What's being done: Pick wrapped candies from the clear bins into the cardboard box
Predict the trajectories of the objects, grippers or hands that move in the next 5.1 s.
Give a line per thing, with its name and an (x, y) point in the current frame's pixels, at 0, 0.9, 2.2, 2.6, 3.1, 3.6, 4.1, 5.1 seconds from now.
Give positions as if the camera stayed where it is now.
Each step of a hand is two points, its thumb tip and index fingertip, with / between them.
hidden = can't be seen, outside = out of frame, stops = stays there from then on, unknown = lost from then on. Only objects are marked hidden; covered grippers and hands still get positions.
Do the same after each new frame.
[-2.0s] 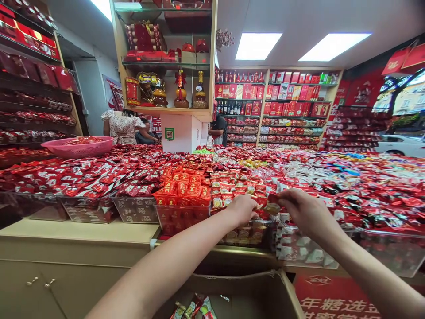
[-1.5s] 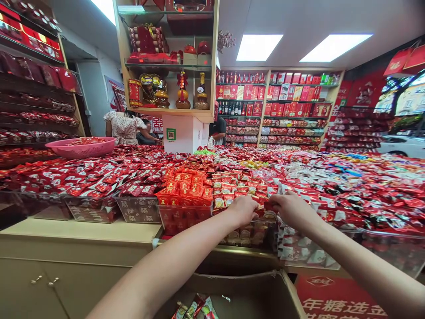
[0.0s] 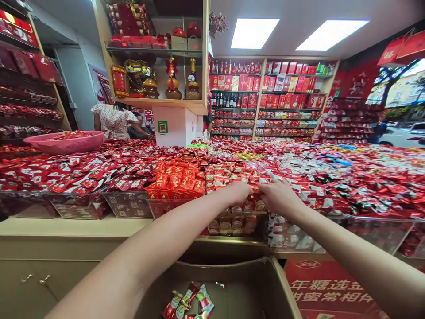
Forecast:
left hand: (248, 204)/(246, 201) (247, 203)/(244, 200) (243, 202)/(238, 199) (226, 204)/(218, 199) (229, 205)/(224, 199) (233, 200)/(228, 200) (233, 202)/(226, 200) (215, 271)/(214, 272)
right hand: (264, 194)/(263, 197) (265, 192)/(266, 192) (259, 203)/(258, 204) (254, 201)/(251, 202) (243, 200)/(243, 202) (249, 200)/(245, 201) (241, 199)/(241, 201) (231, 264)/(229, 268)

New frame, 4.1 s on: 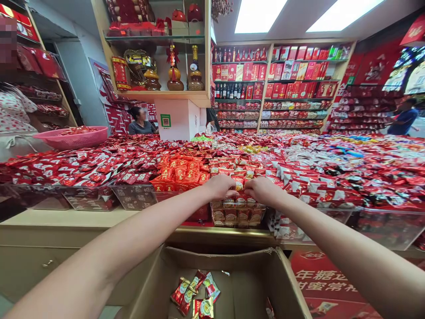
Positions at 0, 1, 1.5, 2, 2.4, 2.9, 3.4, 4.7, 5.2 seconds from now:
red and gold wrapped candy: hidden hidden hidden hidden (214, 265) (209, 293) (213, 299) (213, 183) (215, 186)
red and gold wrapped candy: hidden hidden hidden hidden (203, 280) hidden hidden hidden (201, 291)
left hand: (238, 193)/(231, 192) (222, 260)/(220, 261) (213, 305)/(213, 298) unknown
right hand: (246, 191)/(246, 193) (236, 254)/(235, 257) unknown

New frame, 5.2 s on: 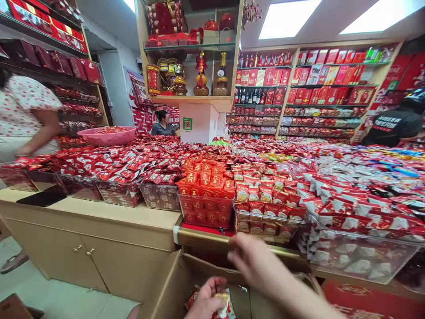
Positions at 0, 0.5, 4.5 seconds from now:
red and gold wrapped candy: (222, 303) (244, 264) (248, 234)
left hand: (228, 302)/(225, 284) (244, 267)/(239, 252) outside/(244, 292)
right hand: (231, 251)/(228, 247) (248, 271)/(246, 264) (254, 220)/(253, 212)

